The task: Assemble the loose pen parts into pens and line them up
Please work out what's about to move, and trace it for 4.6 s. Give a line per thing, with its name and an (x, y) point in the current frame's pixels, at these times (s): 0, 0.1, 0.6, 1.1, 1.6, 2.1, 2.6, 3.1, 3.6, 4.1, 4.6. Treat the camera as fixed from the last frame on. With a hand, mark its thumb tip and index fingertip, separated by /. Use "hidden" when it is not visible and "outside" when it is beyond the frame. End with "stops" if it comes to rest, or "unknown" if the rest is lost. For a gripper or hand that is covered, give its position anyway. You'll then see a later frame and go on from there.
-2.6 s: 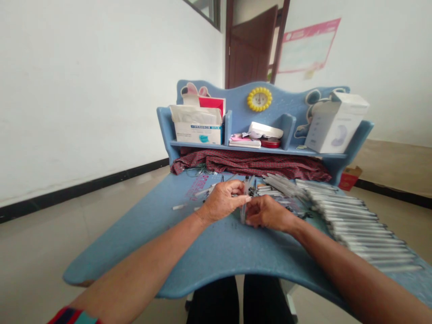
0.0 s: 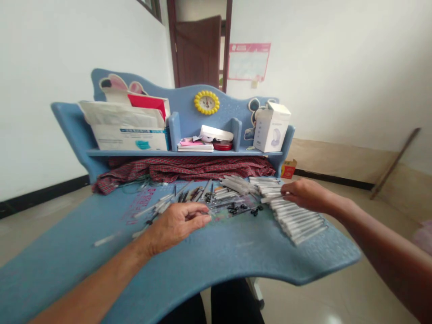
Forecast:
thin black ink refill: hidden hidden hidden (245, 214) (235, 208) (227, 202) (219, 196) (233, 186) (223, 178) (212, 184) (219, 182)
left hand: (208, 220)/(210, 214) (209, 223)/(210, 218) (209, 224)/(211, 221) (204, 219)/(206, 221) (194, 211)/(193, 216) (193, 212)/(193, 217) (193, 214)/(196, 212) (194, 214)/(196, 214) (194, 216)/(195, 217) (194, 217)/(195, 219) (197, 216)/(200, 215)
right hand: (279, 197)/(278, 199) (292, 197)/(290, 200) (296, 202)/(292, 202) (256, 210)/(254, 213) (237, 200)/(233, 201) (241, 202)/(238, 203) (233, 200)/(232, 204) (246, 193)/(244, 196) (234, 186)/(232, 187) (223, 198)/(221, 200) (229, 199)/(228, 202)

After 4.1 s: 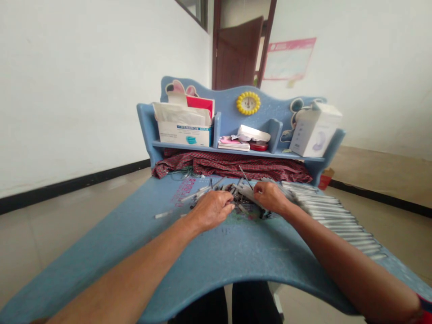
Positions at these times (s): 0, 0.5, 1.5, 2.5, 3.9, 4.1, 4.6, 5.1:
thin black ink refill: (247, 179) (257, 178) (268, 189) (258, 203) hidden hidden hidden hidden
translucent pen barrel: hidden hidden hidden hidden (231, 210) (230, 213) (235, 225) (233, 229)
left hand: (232, 206)/(232, 208) (235, 205)/(237, 205) (239, 191)/(241, 191) (227, 198)/(230, 198) (244, 200)/(246, 187) (243, 202)/(245, 188) (251, 208)/(249, 196) (249, 213)/(249, 200)
right hand: (257, 194)/(255, 195) (265, 196)/(264, 199) (279, 195)/(273, 200) (272, 208)/(268, 215) (280, 216)/(275, 217) (277, 216)/(274, 217) (262, 211)/(263, 218) (256, 210)/(253, 209)

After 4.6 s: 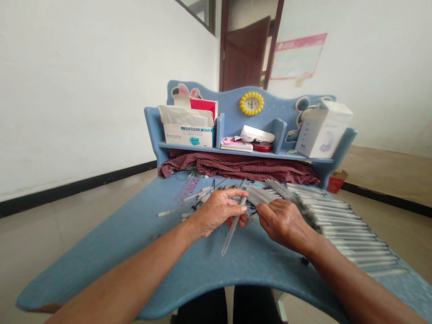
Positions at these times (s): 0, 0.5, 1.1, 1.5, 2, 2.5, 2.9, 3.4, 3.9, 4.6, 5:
thin black ink refill: hidden hidden hidden (277, 192) (277, 188) (278, 180) (273, 211) (260, 223) stops
translucent pen barrel: (234, 227) (232, 231) (229, 220) (232, 232) (233, 227) (236, 226) (232, 213) (225, 204) (235, 203) (237, 204) (238, 206)
left hand: (250, 210)/(249, 198) (248, 215)/(250, 202) (244, 205)/(245, 193) (252, 220)/(254, 204) (251, 214)/(253, 200) (252, 220)/(250, 209) (247, 203)/(245, 199) (240, 191)/(242, 186) (245, 199)/(247, 193) (248, 204)/(248, 212) (250, 205)/(247, 216)
right hand: (261, 213)/(262, 221) (256, 212)/(254, 210) (281, 241)/(283, 245) (279, 200)/(280, 213) (277, 182)/(279, 191) (280, 174)/(281, 182) (268, 200)/(273, 209) (279, 210)/(278, 211) (284, 211)/(276, 211) (257, 192)/(258, 192) (255, 197)/(255, 193)

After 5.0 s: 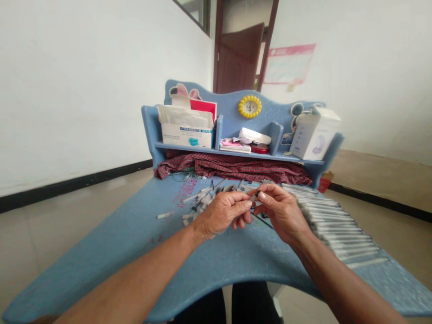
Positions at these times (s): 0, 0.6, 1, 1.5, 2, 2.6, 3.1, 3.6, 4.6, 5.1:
translucent pen barrel: (243, 205) (243, 207) (250, 212) (253, 217) (254, 221) (255, 221) (258, 218) (256, 219) (253, 216) (254, 193)
left hand: (254, 204)/(251, 215) (255, 206)/(251, 218) (256, 216)/(255, 222) (258, 222)/(255, 229) (256, 227)/(253, 235) (255, 230)/(254, 229) (255, 229)/(254, 227) (255, 230)/(254, 227) (252, 221)/(251, 224) (214, 187)/(210, 191)
right hand: (260, 196)/(260, 193) (259, 200)/(259, 198) (263, 213)/(259, 214) (265, 219)/(262, 222) (262, 222)/(264, 232) (258, 216)/(268, 236) (261, 216)/(267, 232) (260, 215)/(268, 232) (251, 215)/(259, 227) (266, 191)/(269, 195)

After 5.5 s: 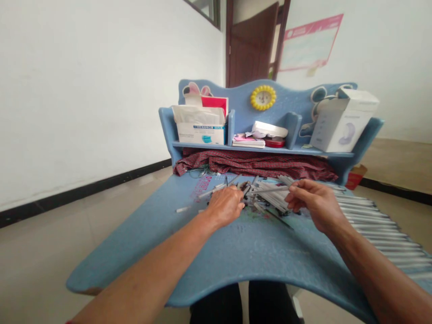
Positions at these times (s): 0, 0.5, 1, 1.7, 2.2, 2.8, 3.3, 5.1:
translucent pen barrel: (273, 189) (274, 190) (276, 188) (275, 188) (271, 189) (280, 195) (277, 207) (279, 221)
left hand: (242, 205)/(239, 205) (242, 207)/(239, 209) (244, 197)/(247, 194) (243, 188)/(243, 186) (242, 187)/(239, 186) (262, 210)/(261, 208) (264, 229)/(262, 232) (279, 236)/(271, 236)
right hand: (288, 189)/(291, 192) (288, 188)/(291, 193) (291, 188)/(293, 191) (297, 189)/(297, 191) (292, 191)/(293, 192) (304, 181)/(303, 184) (280, 198)/(281, 199) (295, 220)/(288, 221)

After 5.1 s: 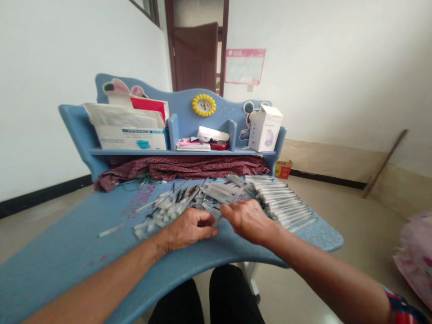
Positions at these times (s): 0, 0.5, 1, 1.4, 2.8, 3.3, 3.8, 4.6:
translucent pen barrel: (219, 219) (283, 204) (283, 206) (283, 206) hidden hidden hidden hidden
left hand: (218, 232)/(212, 235) (214, 231)/(212, 234) (211, 230)/(210, 235) (211, 231)/(210, 235) (208, 240)/(211, 237) (207, 240)/(210, 238) (202, 221)/(203, 223) (201, 222)/(211, 214)
right hand: (232, 215)/(228, 217) (288, 204)/(290, 209) (290, 206)/(286, 208) (291, 208)/(284, 206) unknown

